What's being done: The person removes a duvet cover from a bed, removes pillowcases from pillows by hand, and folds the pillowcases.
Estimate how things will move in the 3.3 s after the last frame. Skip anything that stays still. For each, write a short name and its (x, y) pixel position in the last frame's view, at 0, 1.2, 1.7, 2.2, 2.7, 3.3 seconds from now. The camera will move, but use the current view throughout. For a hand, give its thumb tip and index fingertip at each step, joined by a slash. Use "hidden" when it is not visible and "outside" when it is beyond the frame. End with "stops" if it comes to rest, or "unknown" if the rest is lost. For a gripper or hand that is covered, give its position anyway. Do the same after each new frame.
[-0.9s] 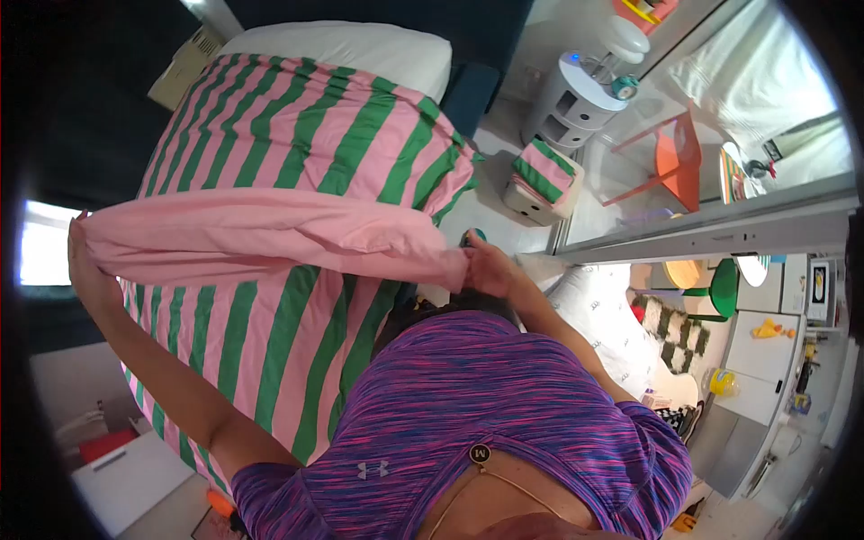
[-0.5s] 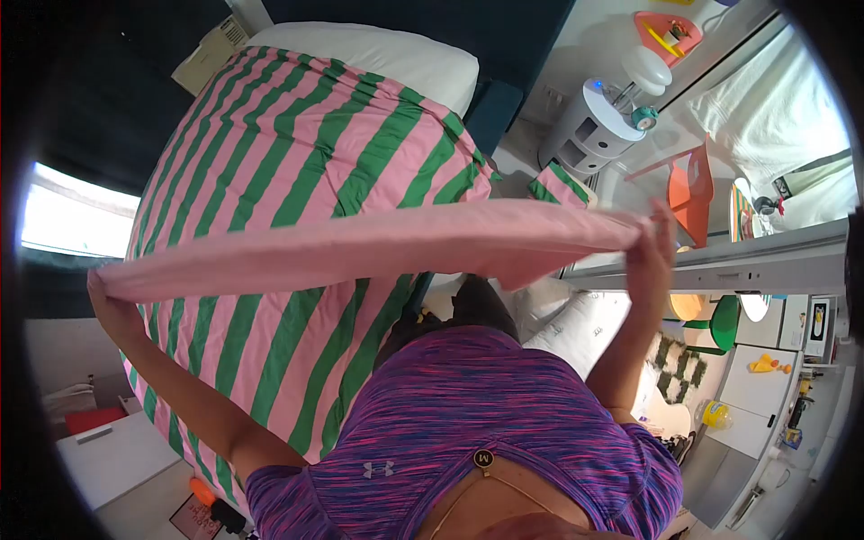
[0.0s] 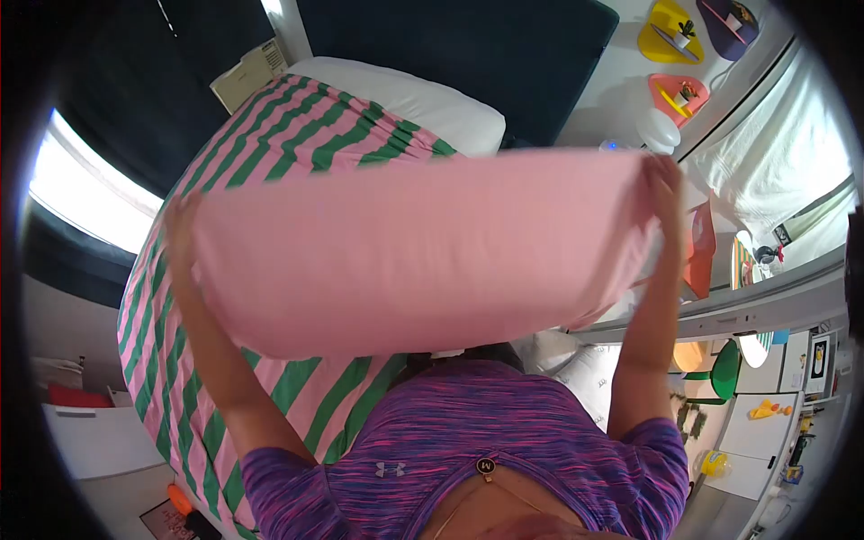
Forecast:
plain pink pillowcase: (416, 252) (370, 75) (396, 135) (394, 158) (403, 172) (381, 206)
left hand: (192, 199)/(187, 195) (238, 67)/(243, 70) (343, 225)/(345, 218) (331, 144)/(327, 136) (388, 145)/(378, 135) (338, 227)/(337, 230)
right hand: (653, 163)/(649, 159) (451, 20)/(444, 13) (507, 152)/(499, 148) (454, 111)/(457, 106) (415, 195)/(410, 203) (426, 199)/(427, 208)

